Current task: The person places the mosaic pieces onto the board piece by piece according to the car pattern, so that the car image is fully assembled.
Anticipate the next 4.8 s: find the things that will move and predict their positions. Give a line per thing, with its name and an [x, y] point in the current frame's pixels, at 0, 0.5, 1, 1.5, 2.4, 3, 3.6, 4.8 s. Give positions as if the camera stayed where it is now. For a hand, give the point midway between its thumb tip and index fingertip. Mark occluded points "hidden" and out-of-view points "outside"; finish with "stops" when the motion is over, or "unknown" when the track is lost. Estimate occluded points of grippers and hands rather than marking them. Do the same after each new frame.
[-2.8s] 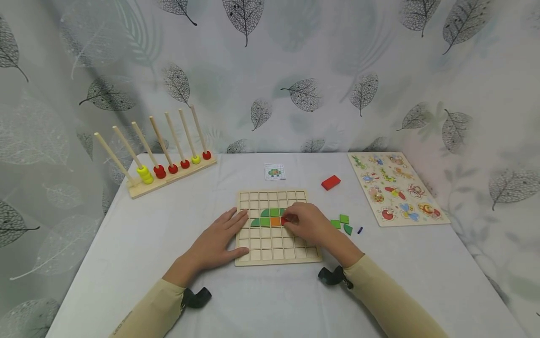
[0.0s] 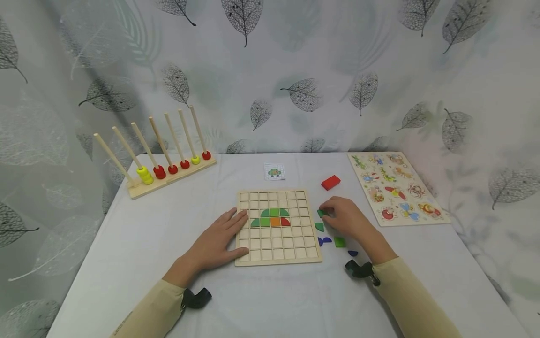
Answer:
dark green quarter-circle tile: [321, 213] [320, 212] [316, 208] [310, 212] [298, 218] stops
right hand: [323, 215] [323, 213] [318, 211] [312, 213] [299, 221] [296, 223] [296, 223] [321, 217]

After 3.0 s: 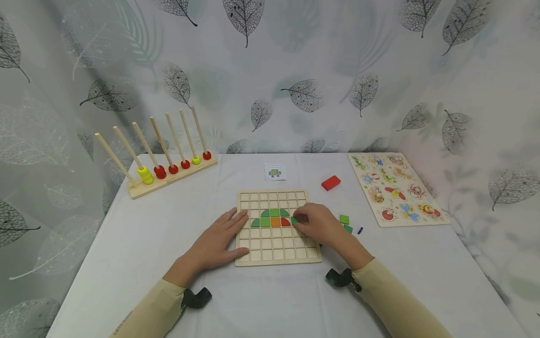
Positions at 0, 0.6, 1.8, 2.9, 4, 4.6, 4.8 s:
dark green quarter-circle tile: [320, 227] [320, 227] [320, 227] [319, 226] [315, 217] [309, 214] [306, 214]
right hand: [296, 223] [296, 223] [321, 217] [321, 229] [317, 221] [311, 218] [308, 218]

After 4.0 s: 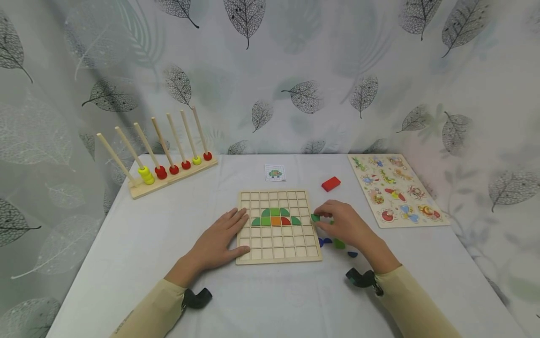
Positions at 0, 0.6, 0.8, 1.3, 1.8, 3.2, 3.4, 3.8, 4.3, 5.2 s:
dark green quarter-circle tile: [316, 218] [309, 215] [306, 214] [295, 216] [286, 218] [258, 225] stops
right hand: [317, 221] [311, 219] [308, 219] [297, 220] [288, 221] [260, 227] [259, 228] [259, 230] [260, 229] [290, 215]

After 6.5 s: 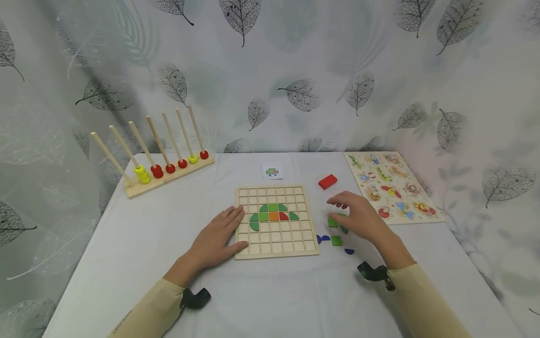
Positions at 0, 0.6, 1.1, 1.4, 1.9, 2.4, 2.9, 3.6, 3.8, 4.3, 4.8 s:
light green square tile: [332, 223] [332, 223] [332, 222] [329, 221] [328, 220] [325, 217] [320, 213] [311, 210] [307, 210] [295, 214] [284, 217]
right hand: [330, 210] [334, 218] [333, 223] [330, 223] [331, 222] [328, 219] [323, 215] [314, 214] [310, 214] [298, 217] [286, 220]

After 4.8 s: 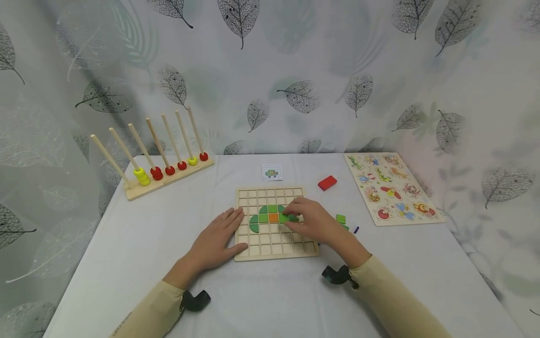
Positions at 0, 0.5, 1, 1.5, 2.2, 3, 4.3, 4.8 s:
light green square tile: [284, 218] [276, 220] [269, 224] [266, 229] stops
right hand: [286, 221] [278, 223] [271, 225] [268, 230] [266, 229] [266, 229] [305, 210] [319, 209]

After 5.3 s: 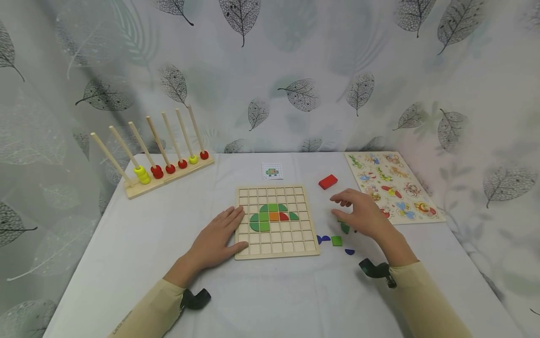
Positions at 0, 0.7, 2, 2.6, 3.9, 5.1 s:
light green square tile: [341, 219] [341, 219] [340, 215] [334, 212] [314, 211] [291, 215]
right hand: [334, 207] [345, 214] [343, 217] [337, 214] [317, 213] [293, 217]

